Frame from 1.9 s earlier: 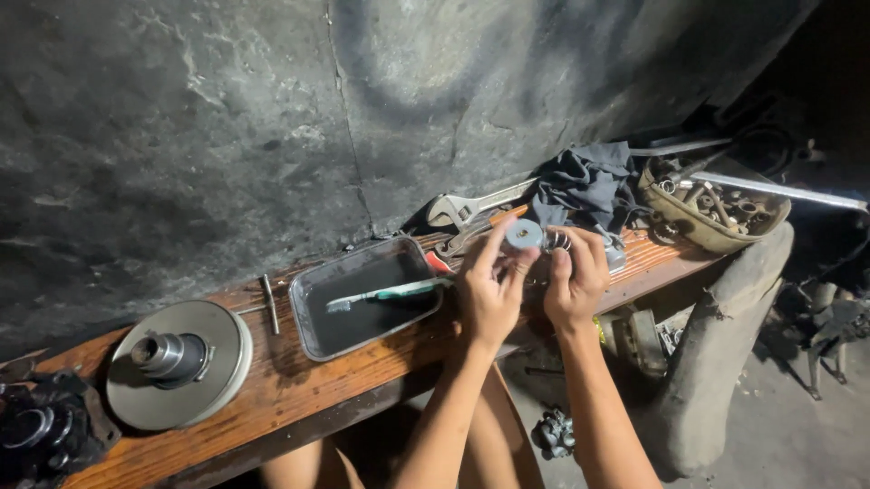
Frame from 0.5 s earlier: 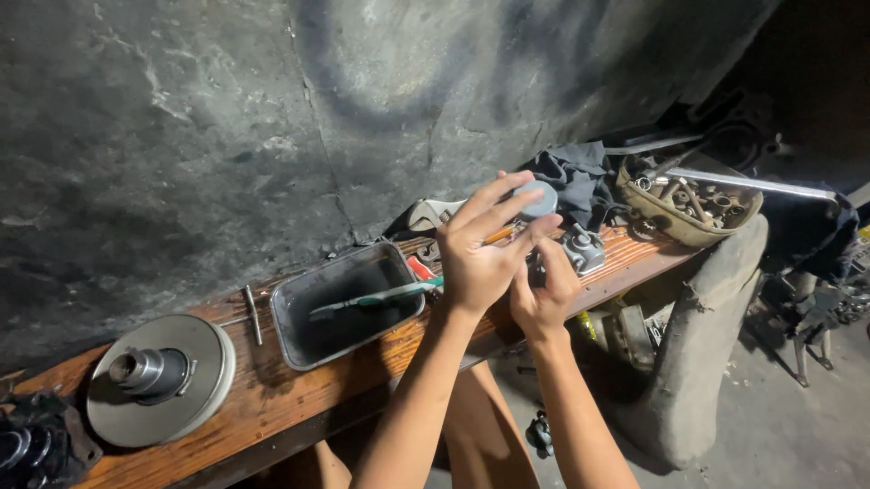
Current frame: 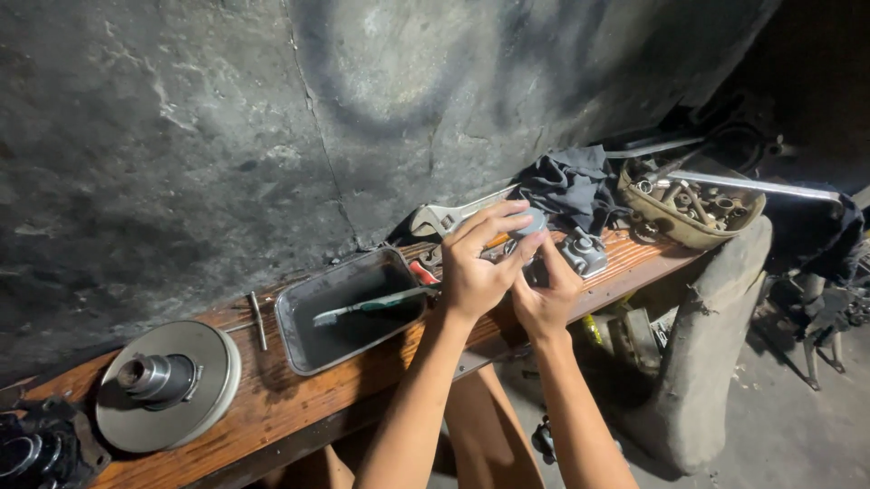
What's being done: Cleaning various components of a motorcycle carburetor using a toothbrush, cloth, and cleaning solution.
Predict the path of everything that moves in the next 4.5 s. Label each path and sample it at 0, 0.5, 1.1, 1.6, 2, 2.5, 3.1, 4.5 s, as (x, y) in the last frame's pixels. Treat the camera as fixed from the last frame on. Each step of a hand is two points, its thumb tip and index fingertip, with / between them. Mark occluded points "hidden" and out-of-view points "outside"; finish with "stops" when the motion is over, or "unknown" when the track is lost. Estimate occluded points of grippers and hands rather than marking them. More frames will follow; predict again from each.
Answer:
grey metal carburetor body: (536, 269) (512, 268) (521, 266) (529, 270) (534, 270) (528, 273) (527, 284) (524, 269)
round grey carburetor cap: (529, 221) (510, 222) (512, 231) (520, 241) (523, 248) (536, 243) (538, 262) (534, 251)
left hand: (544, 232)/(531, 220) (524, 230)/(517, 219) (528, 243)/(520, 230) (533, 248)/(526, 235) (535, 253)/(530, 243) (542, 261)/(536, 254) (541, 279)/(525, 254) (541, 267)/(524, 258)
right hand: (509, 251)/(534, 225) (482, 256)/(499, 235) (493, 253)/(523, 222) (491, 255)/(526, 218) (496, 253)/(528, 229) (539, 256)/(537, 248) (531, 278)/(553, 280) (536, 265)/(519, 229)

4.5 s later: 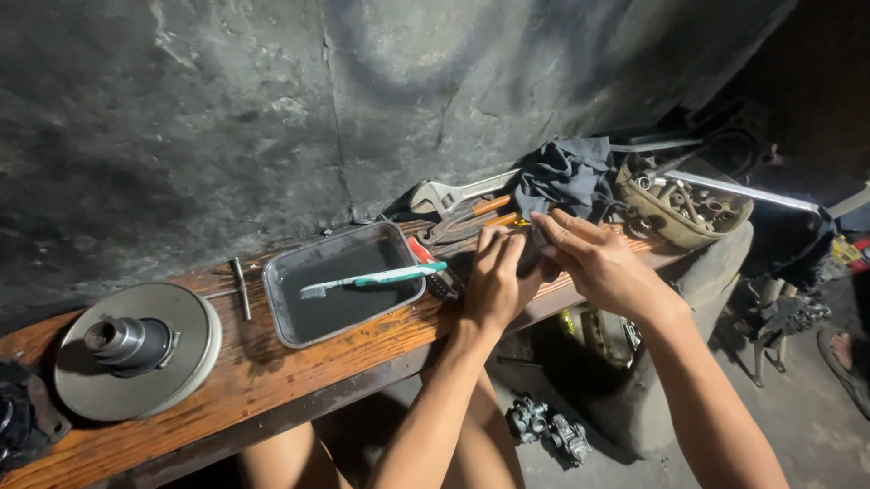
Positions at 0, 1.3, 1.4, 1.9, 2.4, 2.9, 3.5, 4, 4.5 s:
grey metal carburetor body: (529, 254) (530, 257) (527, 257) (541, 258) (532, 266) (518, 265) (536, 267) (517, 287) (502, 312)
round grey carburetor cap: (542, 236) (546, 235) (542, 236) hidden hidden hidden hidden (552, 270) hidden
left hand: (546, 253)/(531, 243) (547, 257)/(538, 216) (546, 259)/(536, 217) (561, 266)/(542, 225) (556, 267)/(530, 250) (544, 271)/(512, 235) (555, 289)/(529, 242) (530, 293)/(503, 260) (517, 363)/(492, 281)
right hand: (544, 250)/(530, 213) (551, 245)/(538, 212) (548, 248)/(534, 217) (557, 256)/(544, 224) (547, 257)/(556, 238) (521, 243)/(532, 223) (565, 252)/(560, 238) (543, 250)/(522, 252) (553, 293)/(525, 273)

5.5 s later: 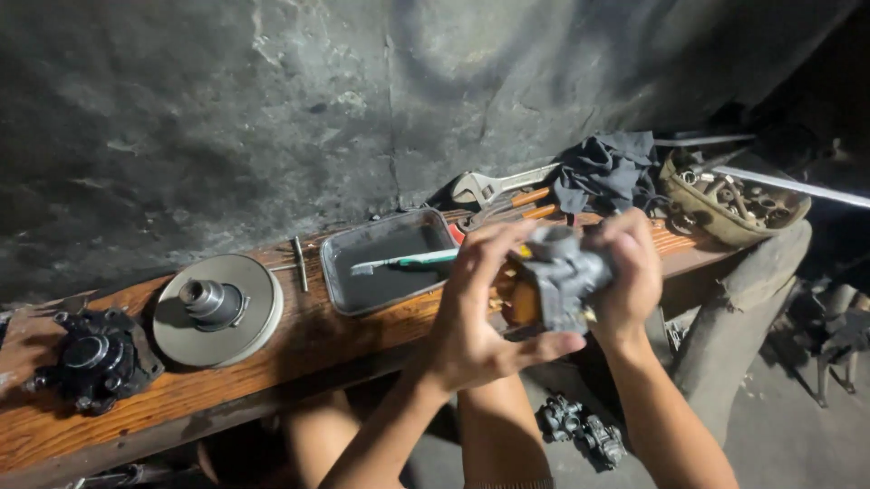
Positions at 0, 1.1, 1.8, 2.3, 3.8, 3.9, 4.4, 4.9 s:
grey metal carburetor body: (552, 281) (492, 277) (493, 288) (492, 335) (477, 332) (488, 336) (501, 336) (508, 340)
round grey carburetor cap: hidden (529, 267) (547, 285) (534, 326) (535, 320) (539, 331) (540, 316) (536, 309)
left hand: (573, 346)/(530, 229) (476, 260)/(476, 250) (472, 274)/(475, 262) (474, 324)/(471, 311) (458, 312)/(454, 301) (470, 323)/(469, 311) (503, 337)/(496, 322) (530, 346)/(528, 336)
right hand: (614, 238)/(604, 243) (541, 243)/(529, 249) (586, 260)/(523, 269) (548, 312)/(510, 312) (544, 338)/(512, 291) (558, 325)/(518, 302) (549, 298)/(509, 292) (537, 288)/(520, 295)

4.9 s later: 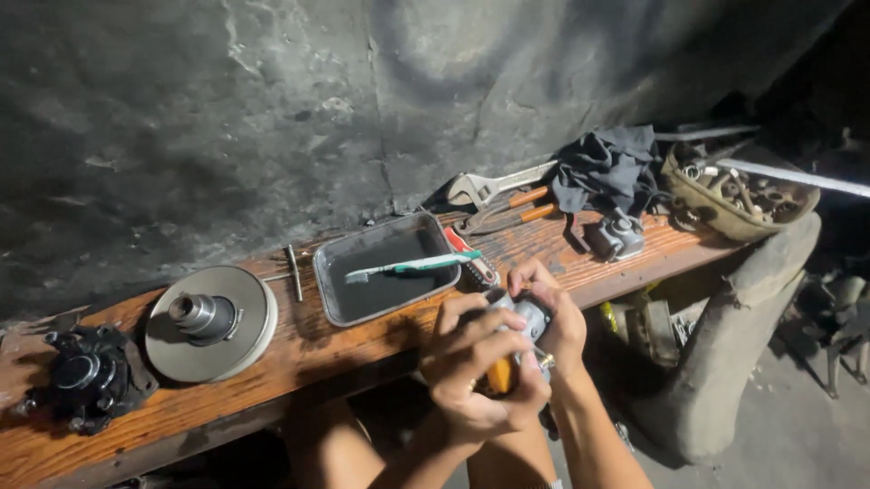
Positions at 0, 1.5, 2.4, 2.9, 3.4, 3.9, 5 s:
grey metal carburetor body: (508, 345) (480, 327) (527, 302) (546, 282) (541, 282) (548, 264) (538, 270)
round grey carburetor cap: (537, 310) (536, 314) (570, 266) (571, 302) (553, 247) (543, 216) hidden
blue-grey cloth rag: (606, 170) (606, 170) (606, 170) (606, 170) (606, 170) (610, 166) (576, 299)
left hand: (531, 354)/(528, 344) (452, 318)/(450, 305) (492, 303)/(484, 279) (515, 315)/(524, 254) (558, 326)/(523, 250) (544, 297)/(531, 239) (538, 300)/(533, 248)
right hand: (538, 289)/(520, 296) (559, 283)/(509, 289) (573, 295)/(583, 267) (544, 311)/(612, 311) (585, 250)/(574, 219) (642, 157)/(642, 142) (549, 261)/(557, 234)

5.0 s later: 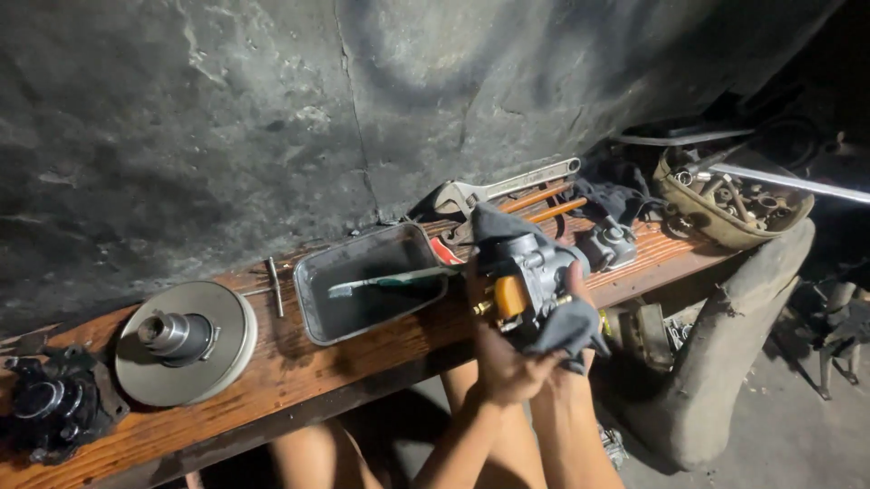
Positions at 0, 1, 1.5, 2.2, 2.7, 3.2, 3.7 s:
grey metal carburetor body: (525, 283) (489, 315) (468, 320) (460, 303) (464, 313) (499, 310) (510, 295)
blue-grey cloth rag: (564, 315) (549, 311) (516, 325) (501, 346) (497, 353) (550, 315) (572, 269)
left hand: (526, 314)/(520, 258) (447, 273)/(458, 261) (470, 358)/(445, 268) (469, 337)/(456, 280) (434, 339)/(459, 269) (542, 375)/(464, 299) (554, 356)/(493, 240)
right hand: (536, 274)/(545, 244) (612, 306)/(569, 277) (515, 364)/(552, 291) (514, 353)/(552, 318) (504, 366)/(507, 359) (543, 305)/(543, 278) (577, 253)/(559, 254)

